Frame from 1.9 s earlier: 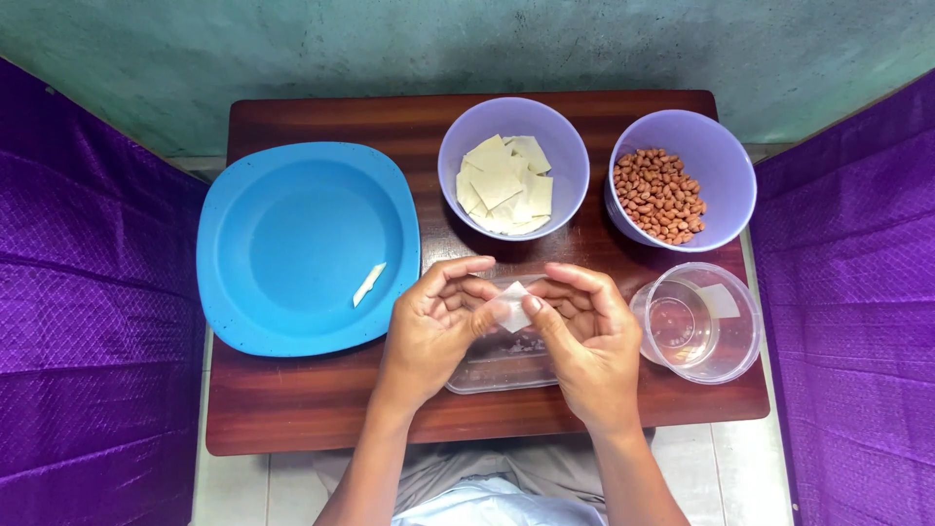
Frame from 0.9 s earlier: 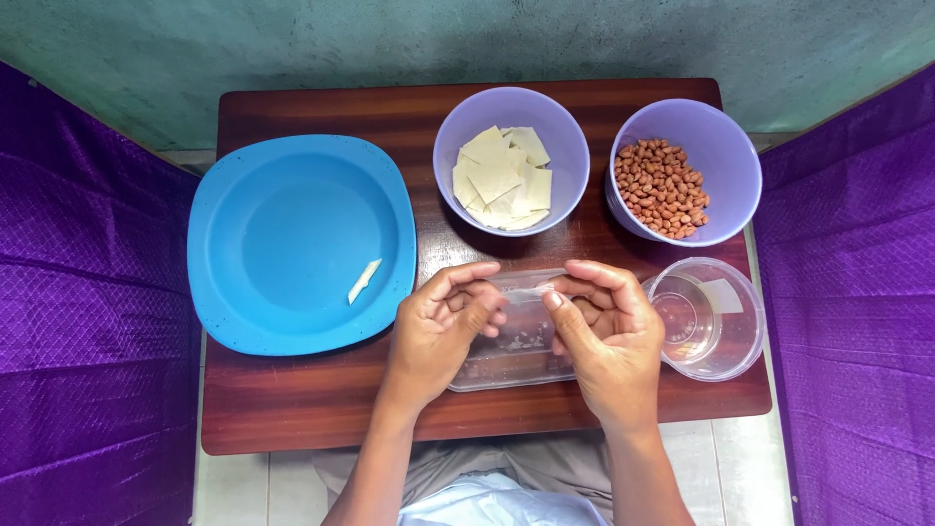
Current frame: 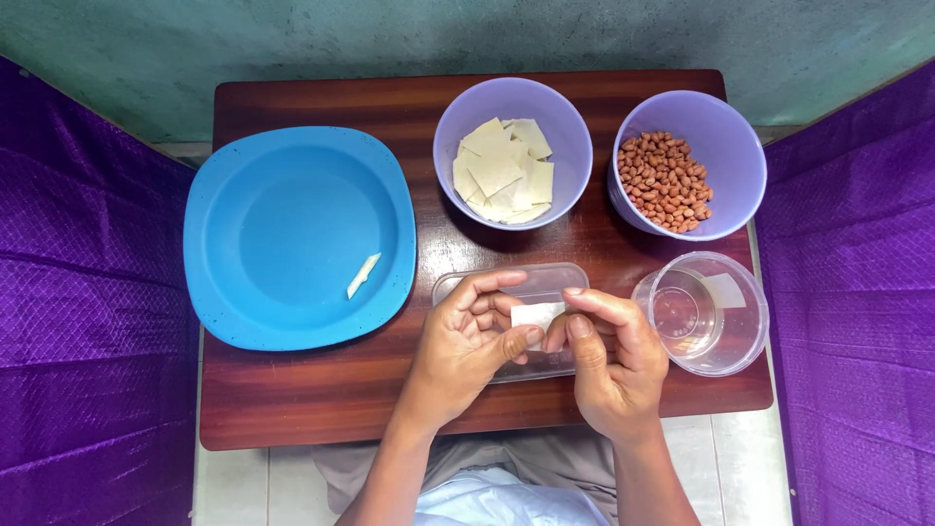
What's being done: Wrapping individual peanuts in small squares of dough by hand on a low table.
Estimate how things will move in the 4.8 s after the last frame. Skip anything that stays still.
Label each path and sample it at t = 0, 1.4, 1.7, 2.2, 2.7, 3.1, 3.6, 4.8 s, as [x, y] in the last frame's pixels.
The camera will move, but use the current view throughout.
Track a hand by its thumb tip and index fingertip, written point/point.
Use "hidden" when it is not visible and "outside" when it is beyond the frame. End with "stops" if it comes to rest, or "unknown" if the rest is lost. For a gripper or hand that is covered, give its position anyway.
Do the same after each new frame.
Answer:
small square of dough: [535, 321] [523, 323] [524, 320] [520, 315] [522, 334] [514, 325] stops
left hand: [536, 339]/[523, 276] [508, 308]/[508, 281] [512, 318]/[510, 281] [447, 285]/[502, 269] [510, 332]/[483, 267] [494, 312]/[486, 264] [506, 324]/[487, 271] [513, 320]/[495, 278]
right hand: [572, 323]/[572, 297] [550, 318]/[563, 279] [549, 313]/[561, 277] [526, 320]/[533, 278] [575, 337]/[562, 304] [537, 333]/[559, 289] [536, 334]/[558, 291] [527, 318]/[548, 270]

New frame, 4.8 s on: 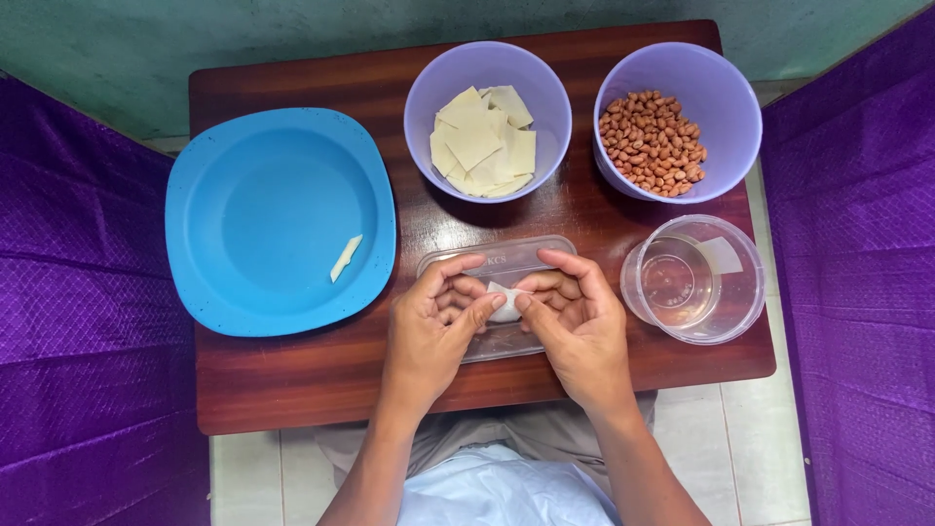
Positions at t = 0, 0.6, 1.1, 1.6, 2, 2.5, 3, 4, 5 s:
small square of dough: [504, 302] [507, 298] [510, 299] [523, 300] stops
single peanut: hidden hidden hidden hidden hidden hidden hidden [572, 286] [514, 322]
left hand: [504, 303]/[485, 261] [494, 327]/[492, 292] [499, 328]/[501, 309] [551, 297]/[559, 262] [629, 196]/[658, 153] [614, 191]/[654, 156] [606, 198]/[650, 164] [497, 307]/[505, 288] [510, 332]/[506, 327]
right hand: [519, 301]/[539, 251] [553, 310]/[540, 281] [558, 305]/[545, 284] [711, 177]/[699, 150] [638, 169]/[624, 121] [718, 112]/[686, 89] [680, 167]/[665, 149] [595, 307]/[574, 285] [519, 320]/[517, 317]

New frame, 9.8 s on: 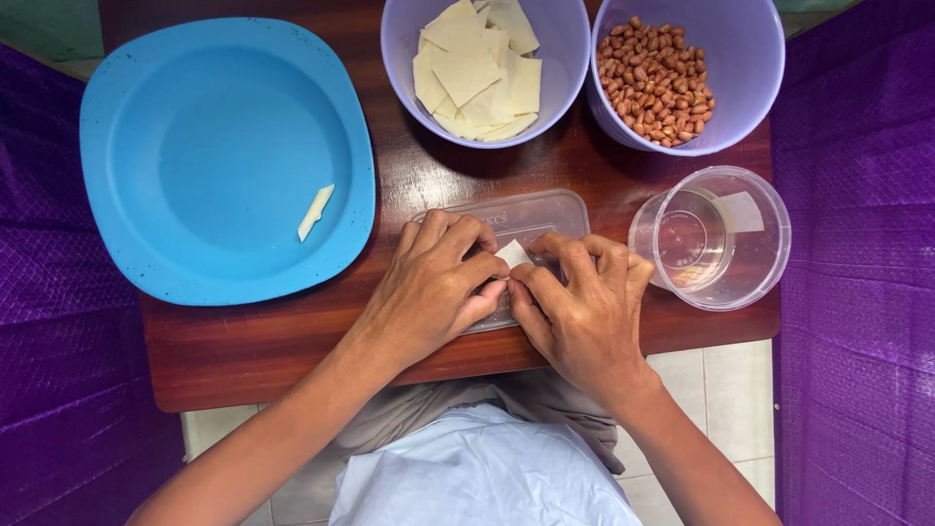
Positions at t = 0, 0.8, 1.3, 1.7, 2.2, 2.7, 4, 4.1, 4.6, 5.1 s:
small square of dough: [513, 257] [512, 255] [513, 253] [512, 251] [513, 253] [511, 251] [490, 270] [489, 270] [492, 278] [595, 297]
left hand: [501, 283]/[491, 279] [502, 274]/[490, 275] [502, 275]/[492, 273] [503, 274]/[491, 272] [502, 269]/[492, 267] [502, 267]/[495, 263] [495, 305]/[506, 281] [495, 308]/[506, 285] [496, 298]/[503, 291] [597, 316]/[604, 304]
right hand: [514, 272]/[521, 277] [513, 272]/[521, 273] [516, 270]/[521, 273] [515, 270]/[516, 265] [515, 267]/[518, 265] [512, 264]/[517, 262] [497, 290]/[506, 275] [496, 292]/[505, 276] [566, 308]/[556, 272] [759, 273]/[700, 249]

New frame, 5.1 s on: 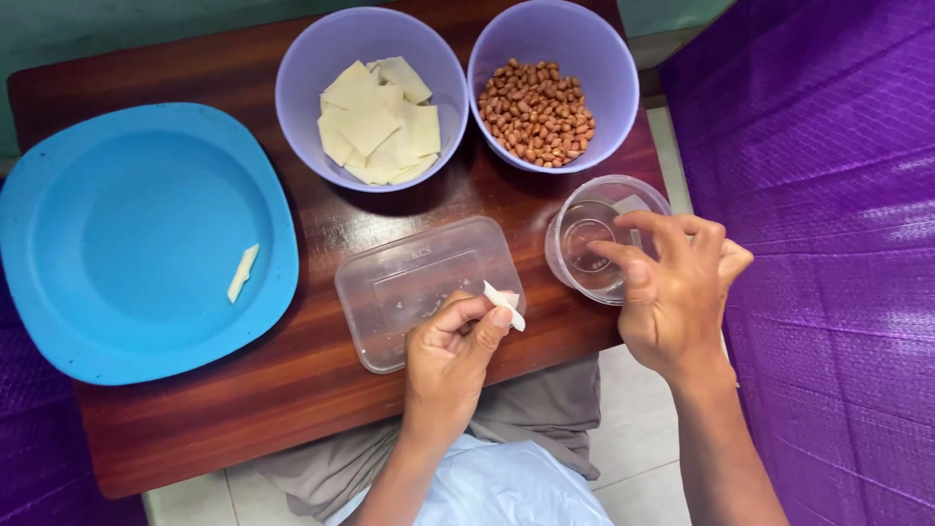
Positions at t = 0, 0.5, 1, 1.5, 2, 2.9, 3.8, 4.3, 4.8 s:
small square of dough: [504, 304] [508, 299] [457, 293] [441, 296] [432, 312] [365, 336] [371, 360] [355, 366] [351, 356]
left hand: [507, 321]/[515, 308] [511, 313]/[518, 304] [455, 305]/[468, 300] [440, 310]/[453, 299] [445, 328]/[441, 316] [381, 343]/[360, 341] [391, 360]/[367, 356] [388, 362]/[361, 354] [386, 356]/[348, 339]
right hand: [628, 255]/[589, 244] [640, 248]/[593, 241] [513, 328]/[476, 287] [498, 326]/[481, 294] [542, 274]/[564, 232] [402, 318]/[395, 283] [403, 327]/[394, 300] [393, 371]/[385, 335] [385, 366]/[388, 298]

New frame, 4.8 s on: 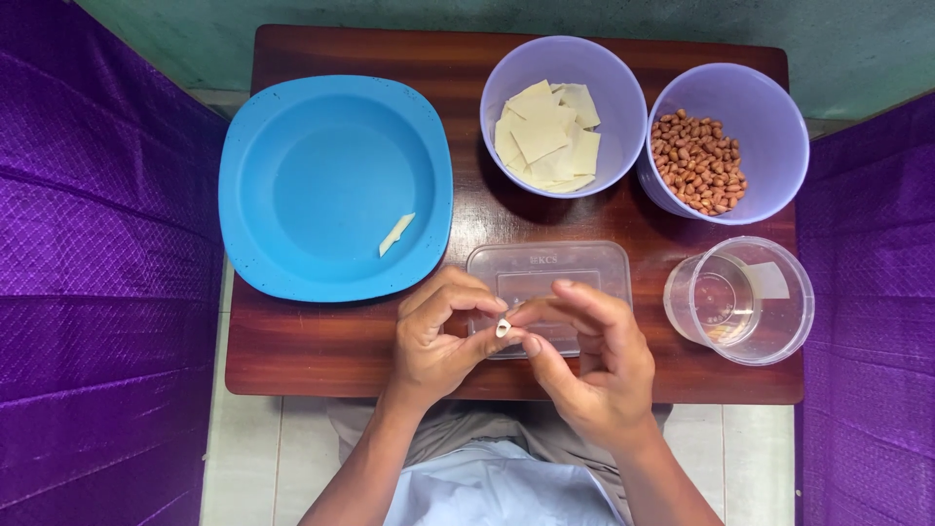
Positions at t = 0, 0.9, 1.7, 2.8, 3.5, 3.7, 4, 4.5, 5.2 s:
small square of dough: [503, 327] [516, 308] [519, 301] [460, 283] [373, 195] [358, 197] [358, 196] [378, 208] hidden
left hand: [525, 338]/[500, 312] [528, 345]/[513, 271] [512, 320]/[513, 306] [461, 304]/[459, 288] [360, 211]/[356, 220] [329, 194]/[340, 207] [340, 186]/[345, 170] [354, 197]/[369, 173] [394, 228]/[390, 202]
right hand: [522, 347]/[559, 285] [528, 319]/[562, 237] [537, 313]/[580, 239] [501, 296]/[519, 236] [427, 233]/[416, 181] [434, 231]/[422, 182] [434, 233]/[423, 183] [437, 230]/[428, 182] [458, 242]/[473, 256]

